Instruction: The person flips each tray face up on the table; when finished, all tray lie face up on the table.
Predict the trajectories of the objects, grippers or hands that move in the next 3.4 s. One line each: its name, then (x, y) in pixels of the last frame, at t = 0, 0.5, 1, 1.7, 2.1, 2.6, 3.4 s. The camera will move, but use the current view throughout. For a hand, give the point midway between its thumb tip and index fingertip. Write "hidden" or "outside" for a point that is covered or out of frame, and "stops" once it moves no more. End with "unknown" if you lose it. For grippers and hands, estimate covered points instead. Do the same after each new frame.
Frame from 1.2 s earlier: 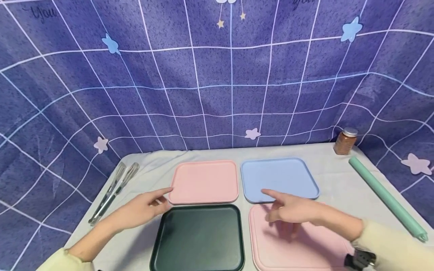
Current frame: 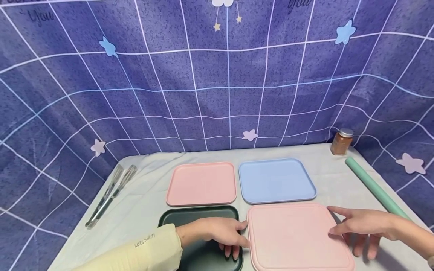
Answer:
large pink tray: (297, 238) (296, 238) (295, 236) (288, 229) (286, 225) (283, 221) (286, 221)
left hand: (245, 234) (245, 237) (244, 232) (243, 219) (246, 209) (246, 204) (254, 204)
right hand: (328, 219) (325, 221) (325, 223) (318, 220) (312, 220) (308, 217) (252, 181)

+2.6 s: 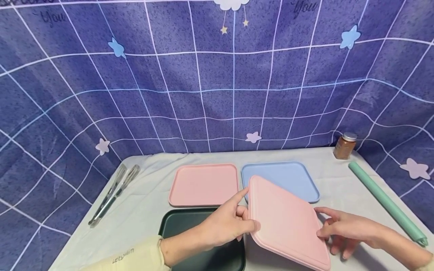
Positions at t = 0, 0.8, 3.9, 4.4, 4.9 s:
large pink tray: (287, 222) (291, 221) (307, 224) (300, 238) (296, 239)
left hand: (250, 204) (259, 205) (247, 210) (246, 222) (245, 230)
right hand: (311, 219) (256, 181) (340, 200) (335, 227) (332, 227)

